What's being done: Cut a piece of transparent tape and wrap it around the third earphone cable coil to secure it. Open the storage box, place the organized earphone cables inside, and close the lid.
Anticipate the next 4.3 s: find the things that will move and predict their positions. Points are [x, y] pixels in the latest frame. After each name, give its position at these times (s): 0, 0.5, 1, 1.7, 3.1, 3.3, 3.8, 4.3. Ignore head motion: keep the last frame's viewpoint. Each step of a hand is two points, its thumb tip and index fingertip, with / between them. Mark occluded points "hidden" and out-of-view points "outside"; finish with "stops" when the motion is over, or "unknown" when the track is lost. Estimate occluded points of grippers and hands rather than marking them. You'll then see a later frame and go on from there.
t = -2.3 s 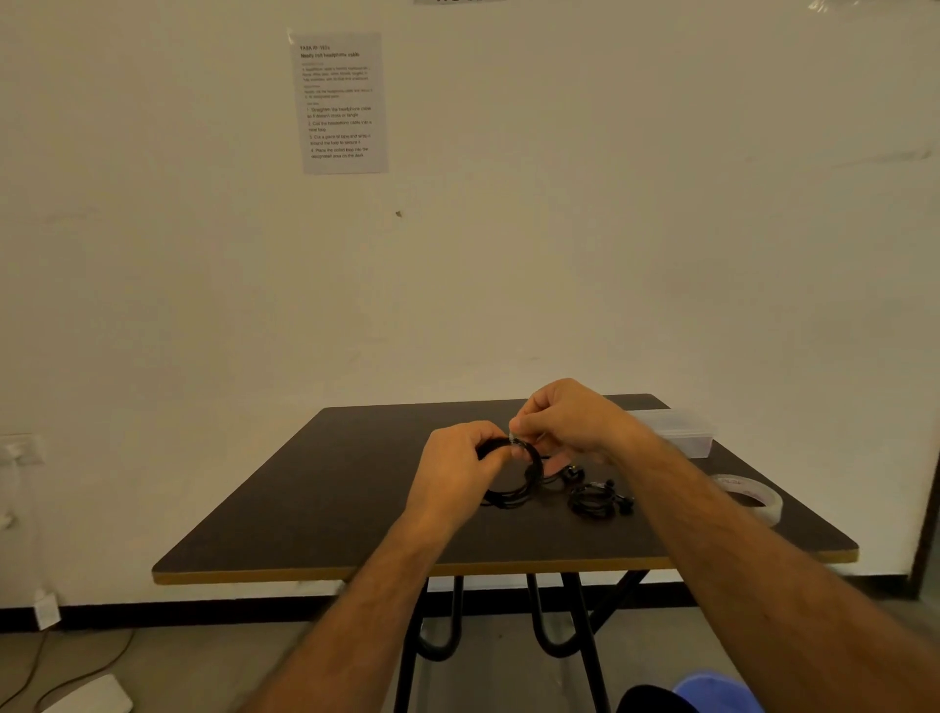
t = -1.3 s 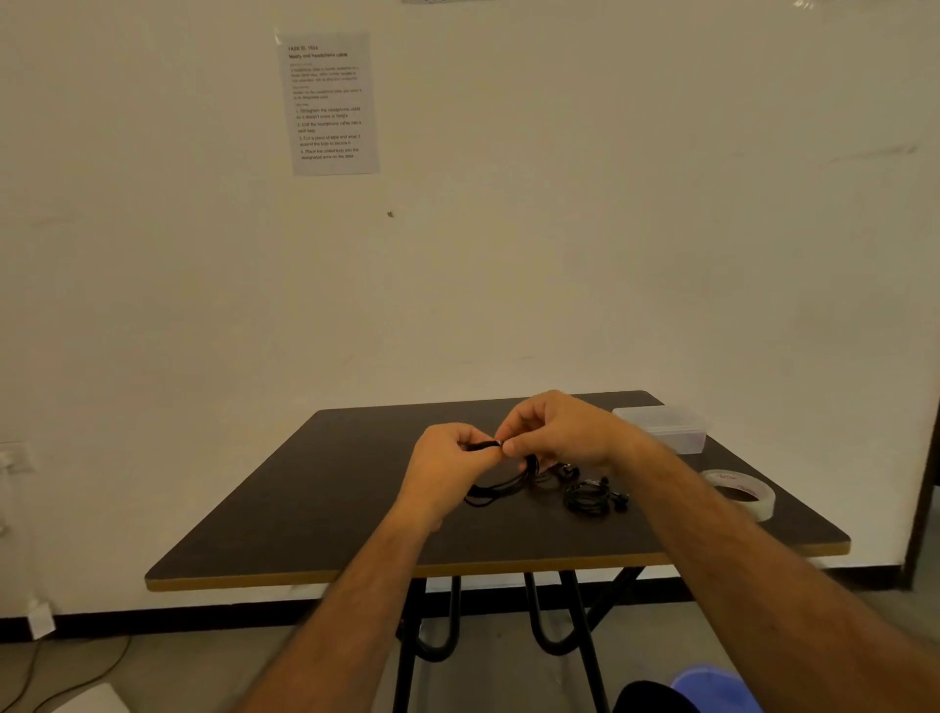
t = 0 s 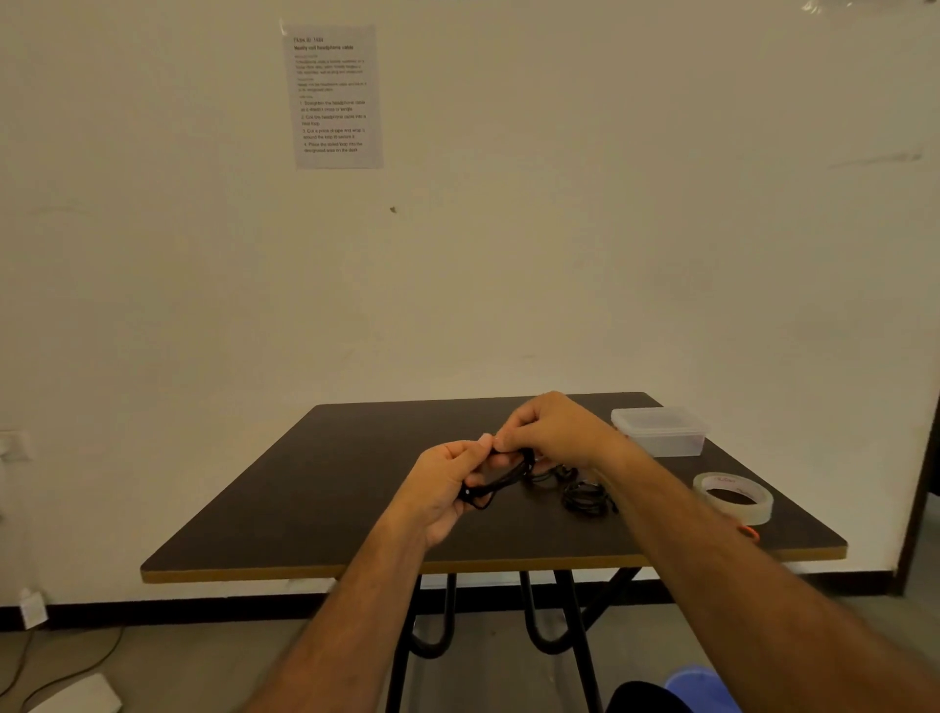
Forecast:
coiled black earphone cable: [496, 472] [493, 481] [498, 477] [495, 501] [493, 515] stops
left hand: [491, 436]/[510, 457] [493, 448]/[501, 460] [490, 442]/[502, 453] [501, 478]/[500, 487] [494, 434]/[500, 435] [537, 425]/[540, 426] [610, 399]/[604, 395] [626, 415]/[610, 424]
right hand: [494, 440]/[496, 450] [495, 456]/[493, 445] [491, 456]/[491, 456] [501, 486]/[499, 486] [547, 451]/[544, 453] [576, 442]/[574, 447] [644, 396]/[645, 398] [673, 411]/[689, 417]

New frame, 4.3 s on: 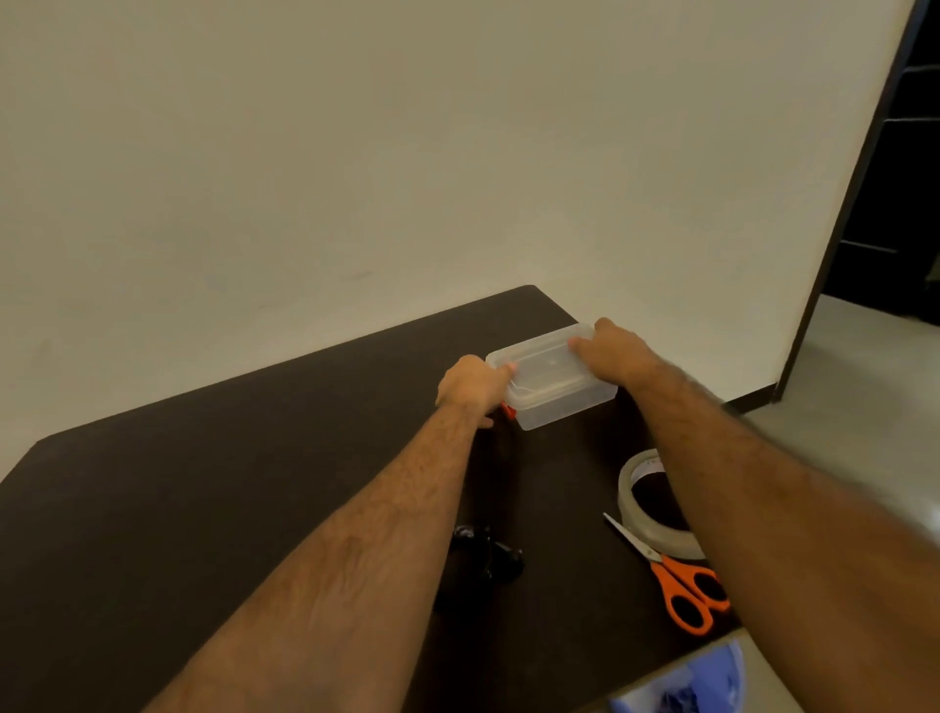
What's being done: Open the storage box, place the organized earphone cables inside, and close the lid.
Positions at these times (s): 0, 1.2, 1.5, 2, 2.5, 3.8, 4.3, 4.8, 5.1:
coiled black earphone cable: [403, 504] [403, 504] [403, 504] [403, 504] [403, 504] [219, 479] [232, 537] [218, 548] [213, 553]
clear plastic storage box with red latches: [557, 391] [173, 600] [159, 604] stops
clear plastic box lid: [549, 366] [233, 512] [238, 506] [309, 378] [479, 409] [497, 413] stops
left hand: [508, 363]/[488, 377] [166, 539]/[167, 542] [163, 526]/[153, 538] [195, 412]/[180, 393] [365, 459]/[373, 454] [181, 483]/[188, 490] [187, 537]/[184, 522] [175, 525]/[182, 520] [243, 552]/[222, 530]
right hand: [574, 337]/[595, 333] [256, 483]/[291, 476] [260, 478]/[295, 473] [339, 361]/[341, 347] [503, 445]/[496, 427] [229, 454]/[237, 465] [245, 509]/[256, 490] [233, 490]/[242, 489] [291, 523]/[302, 513]

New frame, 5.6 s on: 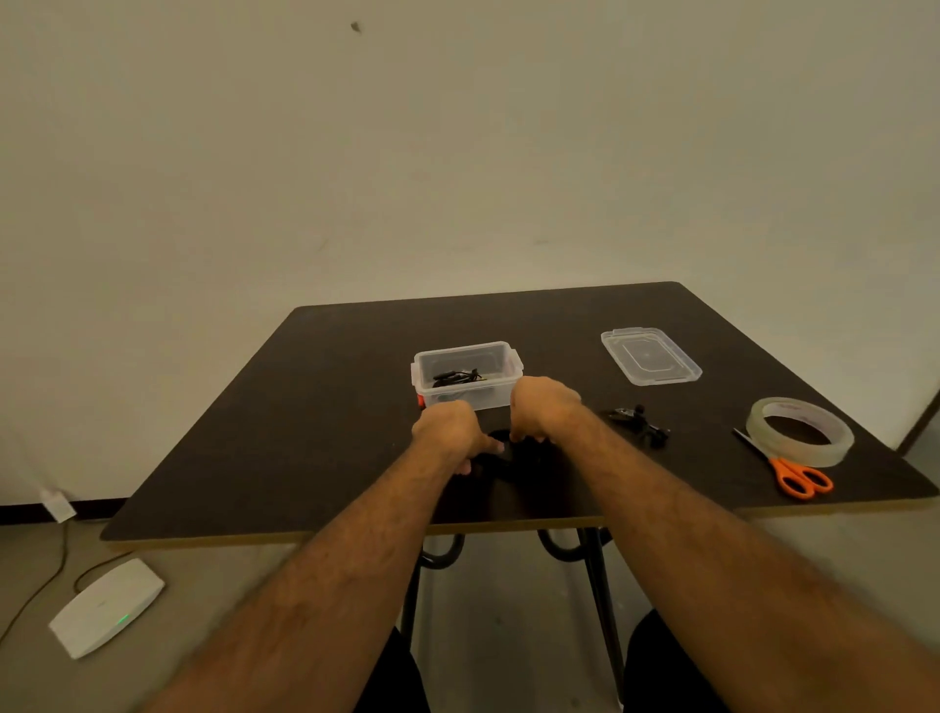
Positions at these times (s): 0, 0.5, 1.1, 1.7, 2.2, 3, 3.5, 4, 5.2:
coiled black earphone cable: [510, 457] [501, 427] [479, 321] [470, 342] [480, 367] [480, 369] [480, 369] [480, 369] hidden
coiled black earphone cable: [634, 425] [634, 425] [634, 425] [634, 425] [634, 425] [634, 425] [640, 424] [608, 399] [479, 373]
left hand: [498, 441]/[468, 439] [482, 429]/[468, 430] [458, 324]/[446, 333] [453, 344]/[443, 353] [469, 375]/[446, 365] [478, 342]/[458, 347] [616, 411]/[592, 415] [585, 385]/[576, 389] [427, 349]/[415, 353]
right hand: [512, 434]/[519, 422] [509, 406]/[511, 395] [488, 305]/[494, 299] [478, 331]/[484, 328] [487, 351]/[487, 345] [538, 325]/[538, 328] [639, 407]/[657, 400] [613, 388]/[614, 384] [465, 334]/[478, 333]

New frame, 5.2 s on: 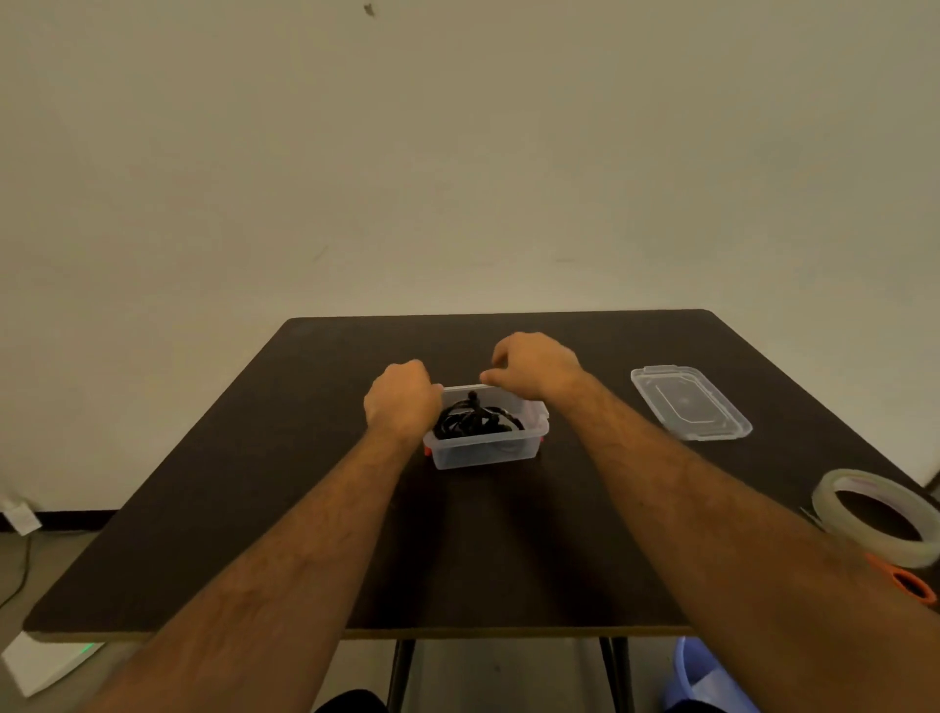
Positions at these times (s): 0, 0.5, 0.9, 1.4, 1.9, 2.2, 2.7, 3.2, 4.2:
clear plastic storage box with red latches: [486, 429] [486, 429] [599, 474] [598, 485] [598, 485] [598, 485] [601, 487] [602, 490] [813, 397]
clear plastic box lid: hidden [690, 395] [677, 378] [625, 400] [589, 447] [591, 450] [593, 453] [594, 452] [789, 369]
left hand: [436, 387]/[422, 391] [464, 406]/[458, 413] [532, 432]/[520, 437] [548, 384]/[547, 397] [526, 425]/[522, 434] [530, 420]/[526, 434] [525, 415]/[527, 433] [534, 426]/[525, 453] [743, 361]/[740, 373]
right hand: [481, 373]/[496, 372] [661, 435]/[675, 417] [706, 380]/[716, 382] [680, 346]/[652, 354] [626, 407]/[606, 414] [629, 413]/[614, 426] [627, 401]/[626, 423] [652, 446]/[658, 448] [860, 367]/[853, 372]

